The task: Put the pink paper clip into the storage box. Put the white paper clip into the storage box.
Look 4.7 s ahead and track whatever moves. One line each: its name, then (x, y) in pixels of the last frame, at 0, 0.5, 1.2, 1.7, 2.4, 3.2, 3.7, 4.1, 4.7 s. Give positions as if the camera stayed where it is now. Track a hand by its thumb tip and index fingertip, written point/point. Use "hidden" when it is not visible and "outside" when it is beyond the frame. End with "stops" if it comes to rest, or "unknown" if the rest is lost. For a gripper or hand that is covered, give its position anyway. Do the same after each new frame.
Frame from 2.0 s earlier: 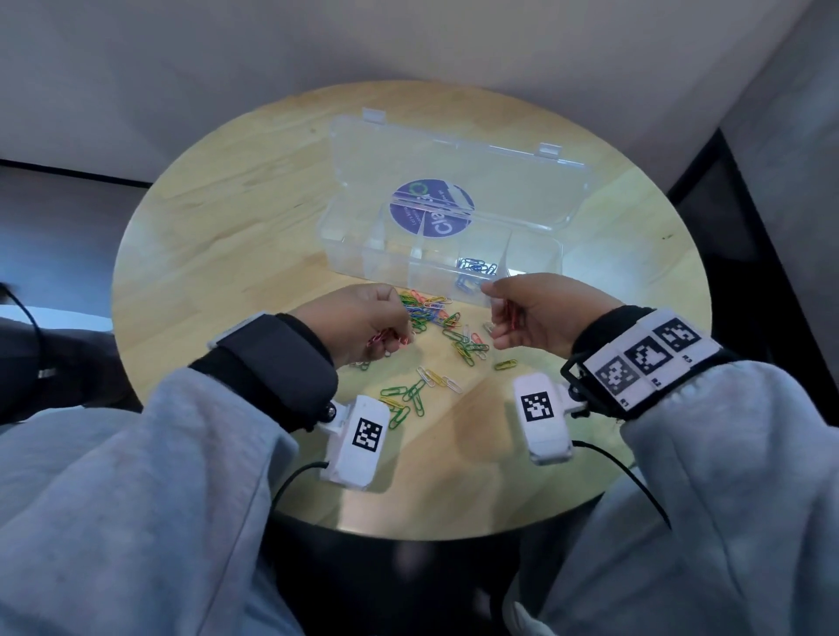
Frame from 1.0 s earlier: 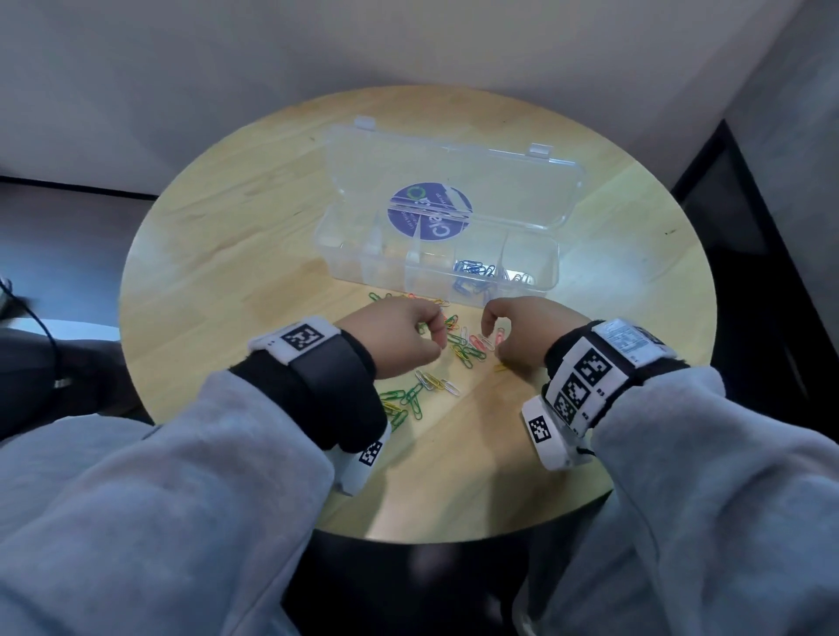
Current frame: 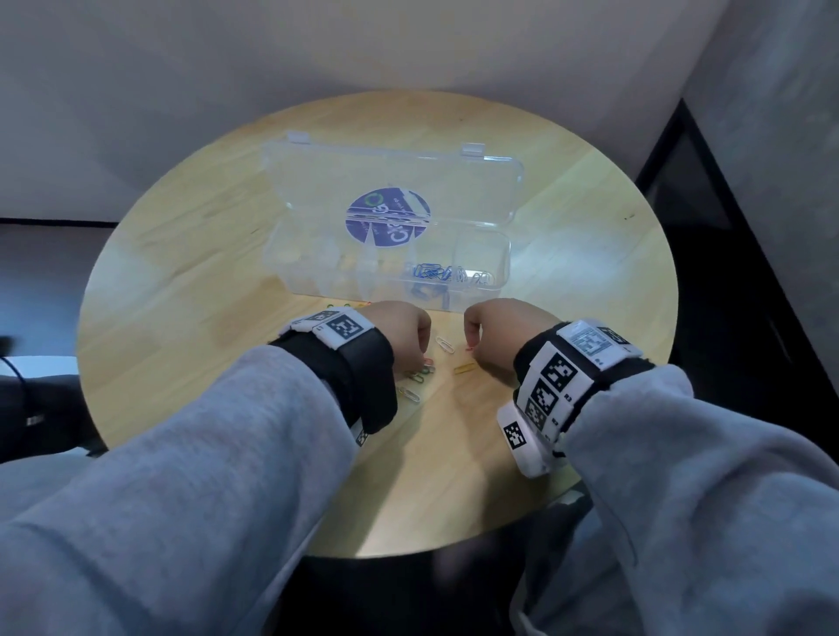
bunch of pink paper clips: hidden hidden (472, 325) (420, 277) hidden hidden hidden hidden hidden
left hand: (426, 354)/(424, 347) (429, 364)/(419, 353) (418, 353)/(403, 354) (366, 269)/(370, 260) (388, 198)/(394, 215) (380, 282)/(381, 277) (429, 365)/(422, 353) (420, 372)/(415, 370) (409, 365)/(409, 372)
right hand: (481, 341)/(471, 342) (461, 349)/(472, 350) (456, 314)/(456, 315) (430, 270)/(398, 258) (417, 221)/(393, 221) (448, 240)/(424, 246) (453, 344)/(452, 339) (448, 345)/(449, 346) (451, 346)/(432, 351)

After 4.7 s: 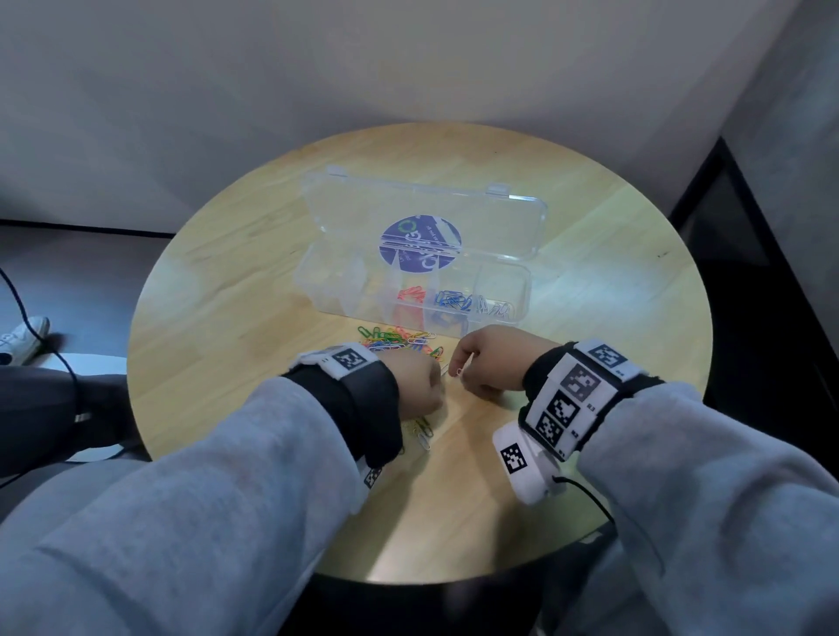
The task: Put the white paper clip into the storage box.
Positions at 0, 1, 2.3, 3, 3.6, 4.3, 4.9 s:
bunch of white paper clips: hidden (371, 367) hidden (314, 371) hidden hidden hidden
bunch of white paper clips: hidden (453, 360) hidden hidden (434, 403) hidden hidden
left hand: (434, 392)/(434, 399) (387, 358)/(397, 350) (397, 411)/(392, 409) (329, 361)/(327, 347) (298, 360)/(292, 363) (338, 394)/(328, 386) (323, 390)/(319, 391)
right hand: (476, 376)/(457, 380) (444, 378)/(442, 375) (427, 434)/(442, 424) (435, 422)/(439, 420) (434, 387)/(409, 392) (381, 351)/(378, 341) (384, 371)/(390, 362)

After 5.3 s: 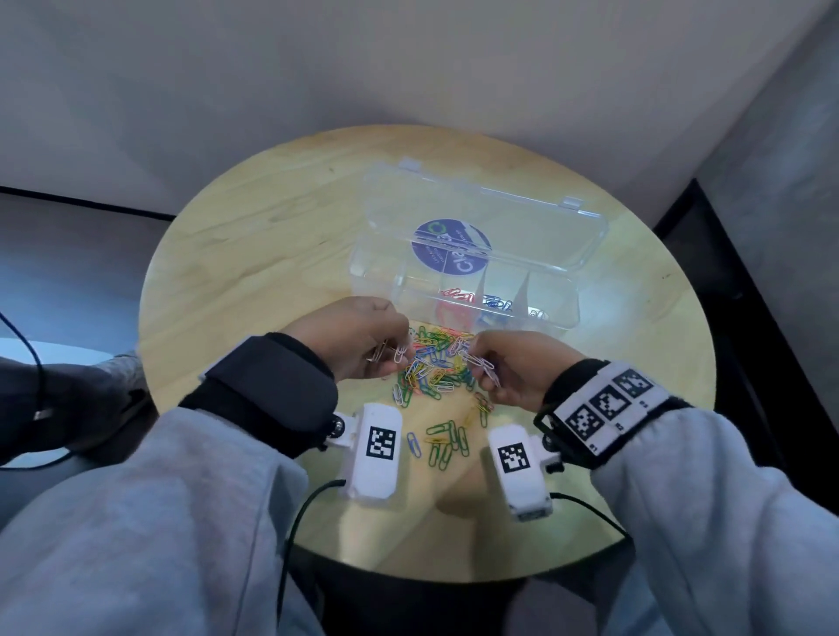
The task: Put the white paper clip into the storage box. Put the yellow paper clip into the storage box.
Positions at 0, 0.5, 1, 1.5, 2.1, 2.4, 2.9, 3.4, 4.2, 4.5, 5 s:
bunch of white paper clips: (384, 353) (397, 350) (492, 293) hidden hidden hidden hidden hidden hidden hidden hidden
bunch of white paper clips: (486, 368) (504, 369) (589, 301) hidden hidden hidden hidden hidden hidden hidden hidden
bunch of yellow paper clips: hidden hidden hidden hidden hidden hidden hidden hidden (471, 347) (459, 362) hidden
left hand: (402, 340)/(394, 335) (407, 334)/(427, 324) (490, 235)/(517, 274) (568, 222)/(569, 256) (459, 394)/(450, 384) (479, 418)/(472, 410) (481, 405)/(482, 398) (478, 382)/(467, 388) (462, 344)/(479, 344) (458, 345)/(484, 360) (442, 418)/(451, 411)
right hand: (467, 353)/(475, 355) (500, 357)/(474, 348) (613, 275)/(583, 277) (608, 270)/(577, 266) (548, 397)/(545, 386) (562, 403)/(545, 398) (549, 404)/(545, 411) (545, 399)/(549, 400) (535, 373)/(536, 382) (528, 376)/(536, 378) (517, 384)/(516, 374)

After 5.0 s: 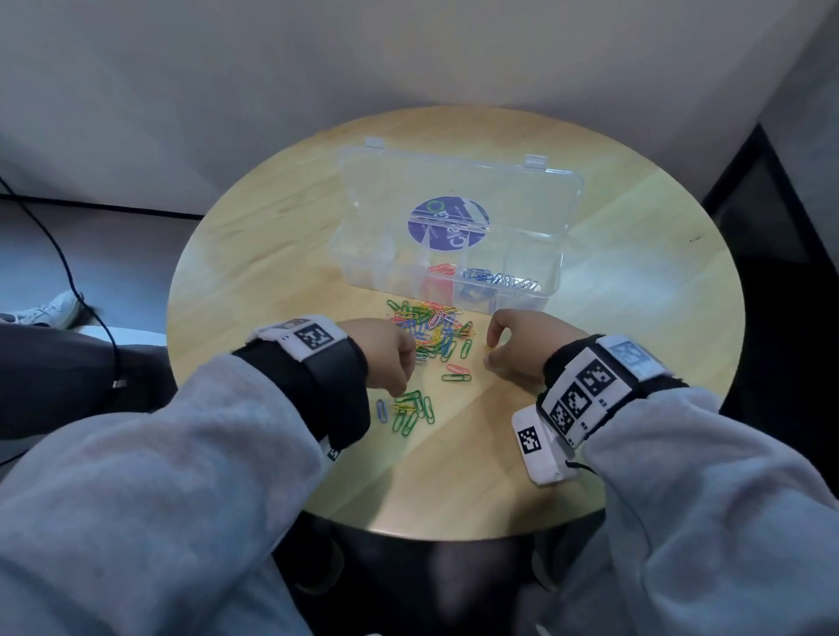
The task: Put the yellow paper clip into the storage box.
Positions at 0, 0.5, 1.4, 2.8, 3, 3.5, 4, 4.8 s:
left hand: (403, 385)/(409, 377) (395, 398)/(405, 399) (397, 400)/(407, 403) (420, 360)/(418, 350) (418, 363)/(414, 356) (414, 371)/(409, 363) (405, 346)/(399, 342) (360, 319)/(359, 326)
right hand: (490, 355)/(491, 346) (503, 375)/(506, 379) (491, 328)/(476, 334) (495, 369)/(486, 366) (497, 376)/(497, 377) (494, 358)/(501, 355) (507, 326)/(497, 335) (452, 350)/(463, 350)

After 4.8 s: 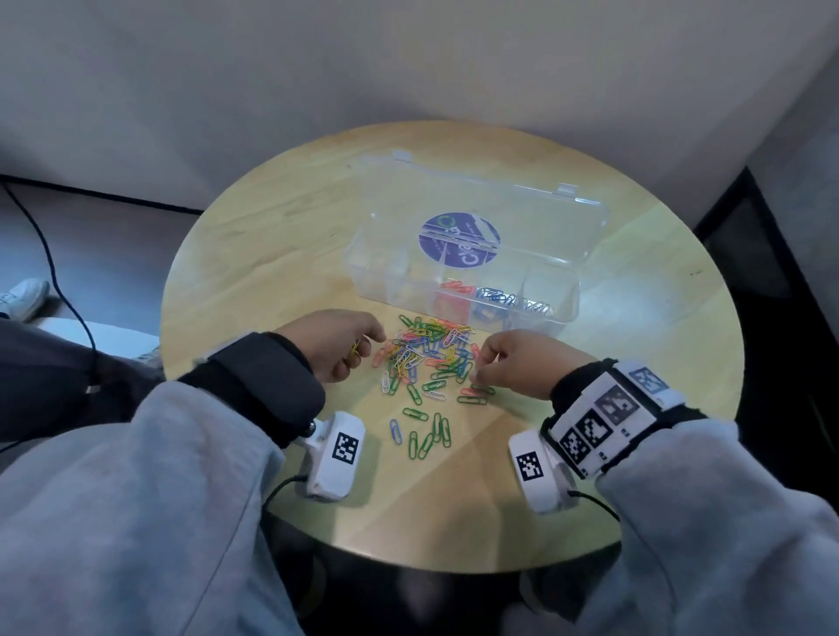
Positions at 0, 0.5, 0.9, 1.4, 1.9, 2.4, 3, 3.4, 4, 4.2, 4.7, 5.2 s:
bunch of yellow paper clips: (357, 349) (360, 344) (363, 341) (367, 336) (362, 317) hidden hidden hidden hidden hidden (352, 303) (387, 259)
bunch of yellow paper clips: hidden hidden hidden (487, 363) (493, 367) (489, 372) (484, 378) (485, 377) (485, 376) (484, 373) (451, 330) (437, 252)
left hand: (378, 335)/(378, 343) (393, 357)/(394, 341) (397, 358)/(397, 357) (383, 327)/(383, 326) (370, 306)/(370, 307) (393, 340)/(391, 329) (408, 378)/(397, 370) (418, 385)/(397, 368) (411, 381)/(416, 365) (410, 377)/(412, 373) (387, 284)/(376, 283) (404, 217)/(406, 230)
right hand: (471, 372)/(481, 373) (446, 352)/(461, 350) (457, 359)/(463, 360) (474, 357)/(477, 346) (443, 357)/(468, 349) (441, 375)/(452, 370) (449, 376)/(461, 364) (457, 375)/(465, 358) (458, 373)/(452, 356) (457, 367)/(443, 357) (453, 326)/(428, 313) (445, 266)/(423, 242)

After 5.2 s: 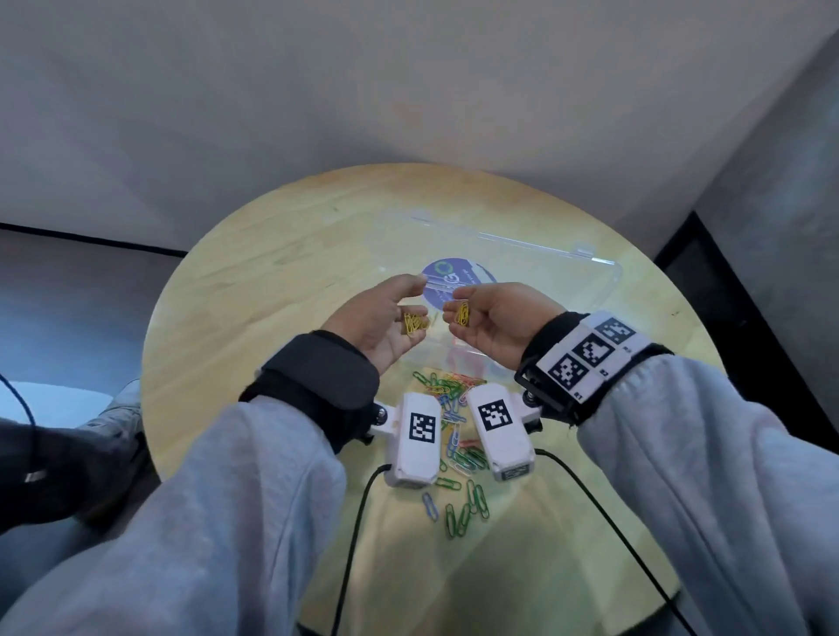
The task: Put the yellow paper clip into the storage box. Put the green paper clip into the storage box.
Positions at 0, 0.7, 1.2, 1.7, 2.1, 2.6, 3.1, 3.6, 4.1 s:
green paper clips: hidden hidden hidden hidden hidden hidden (442, 459) (445, 407) hidden
green paper clip: hidden hidden hidden hidden hidden hidden (488, 486) (507, 451) hidden
left hand: (429, 279)/(433, 292) (447, 342)/(440, 346) (433, 500)/(453, 457) (454, 535)/(458, 488) (450, 516)/(451, 498) (451, 520)/(447, 511) (451, 473)/(452, 458) (440, 405)/(444, 399) (427, 444)/(411, 444)
right hand: (471, 327)/(450, 304) (492, 414)/(484, 414) (516, 493)/(507, 463) (473, 519)/(493, 476) (473, 514)/(492, 479) (477, 492)/(478, 472) (498, 489)/(499, 490) (503, 469)/(505, 454) (492, 469)/(507, 463)

